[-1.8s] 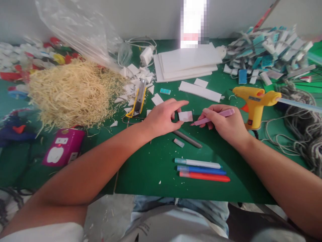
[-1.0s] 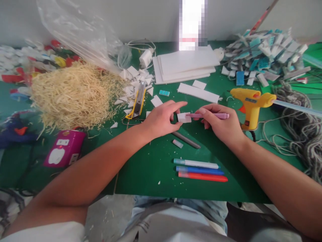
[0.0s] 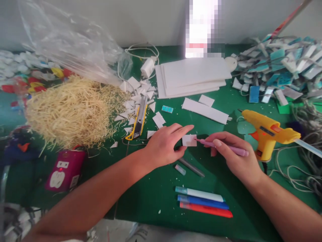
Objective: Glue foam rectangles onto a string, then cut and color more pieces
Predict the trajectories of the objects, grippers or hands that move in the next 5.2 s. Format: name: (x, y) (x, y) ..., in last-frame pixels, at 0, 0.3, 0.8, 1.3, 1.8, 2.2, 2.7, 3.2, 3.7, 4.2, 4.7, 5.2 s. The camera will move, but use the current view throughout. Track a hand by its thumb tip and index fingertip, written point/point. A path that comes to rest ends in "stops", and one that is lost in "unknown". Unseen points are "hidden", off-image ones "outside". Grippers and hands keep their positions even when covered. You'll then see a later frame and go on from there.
pink marker: (223, 147) (223, 146) (222, 145) (220, 143) (222, 146) (223, 145) (218, 146) (216, 147) (215, 145) (217, 149) (216, 153) (226, 144)
right hand: (209, 139)/(207, 142) (209, 139)/(207, 142) (209, 138)/(206, 142) (208, 137)/(204, 141) (209, 139)/(204, 143) (212, 141)/(206, 141) (209, 142)/(202, 141) (206, 139)/(201, 144) (206, 138)/(201, 144) (206, 139)/(201, 145) (203, 141)/(200, 149) (226, 141)/(206, 135)

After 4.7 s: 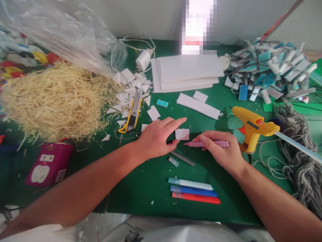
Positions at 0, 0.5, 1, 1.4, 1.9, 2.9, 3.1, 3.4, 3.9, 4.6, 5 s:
pink marker: (207, 144) (217, 135) (204, 137) (204, 136) (205, 141) (203, 134) (203, 133) (209, 130) (211, 134) (207, 137) (206, 141)
left hand: (174, 136)/(184, 121) (174, 136)/(184, 120) (176, 136)/(185, 121) (175, 136)/(185, 121) (174, 137)/(185, 121) (181, 139)/(185, 120) (180, 142)/(192, 127) (169, 136)/(192, 120) (174, 136)/(188, 118) stops
right hand: (196, 133)/(192, 142) (216, 131)/(198, 127) (200, 130)/(195, 133) (199, 128)/(195, 136) (199, 129)/(195, 139) (194, 137)/(188, 127) (195, 137)/(188, 126) (200, 133)/(194, 121) (211, 129)/(199, 125) (199, 130)/(193, 132) (200, 133)/(194, 140)

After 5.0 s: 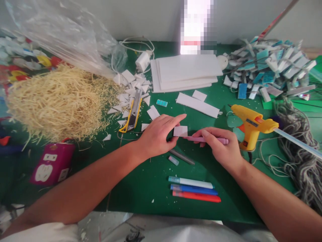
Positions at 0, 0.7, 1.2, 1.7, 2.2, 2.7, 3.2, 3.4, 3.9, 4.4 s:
pink marker: (205, 139) (206, 141) (205, 132) (204, 137) (205, 135) (204, 132) (206, 135) (207, 139) (206, 132) (205, 135)
right hand: (199, 131)/(193, 138) (197, 130)/(192, 138) (198, 126)/(192, 129) (196, 127)/(192, 135) (198, 126)/(193, 134) (198, 126)/(193, 132) (199, 127)/(194, 133) (198, 128)/(194, 136) (200, 124)/(194, 131) (199, 126)/(194, 134)

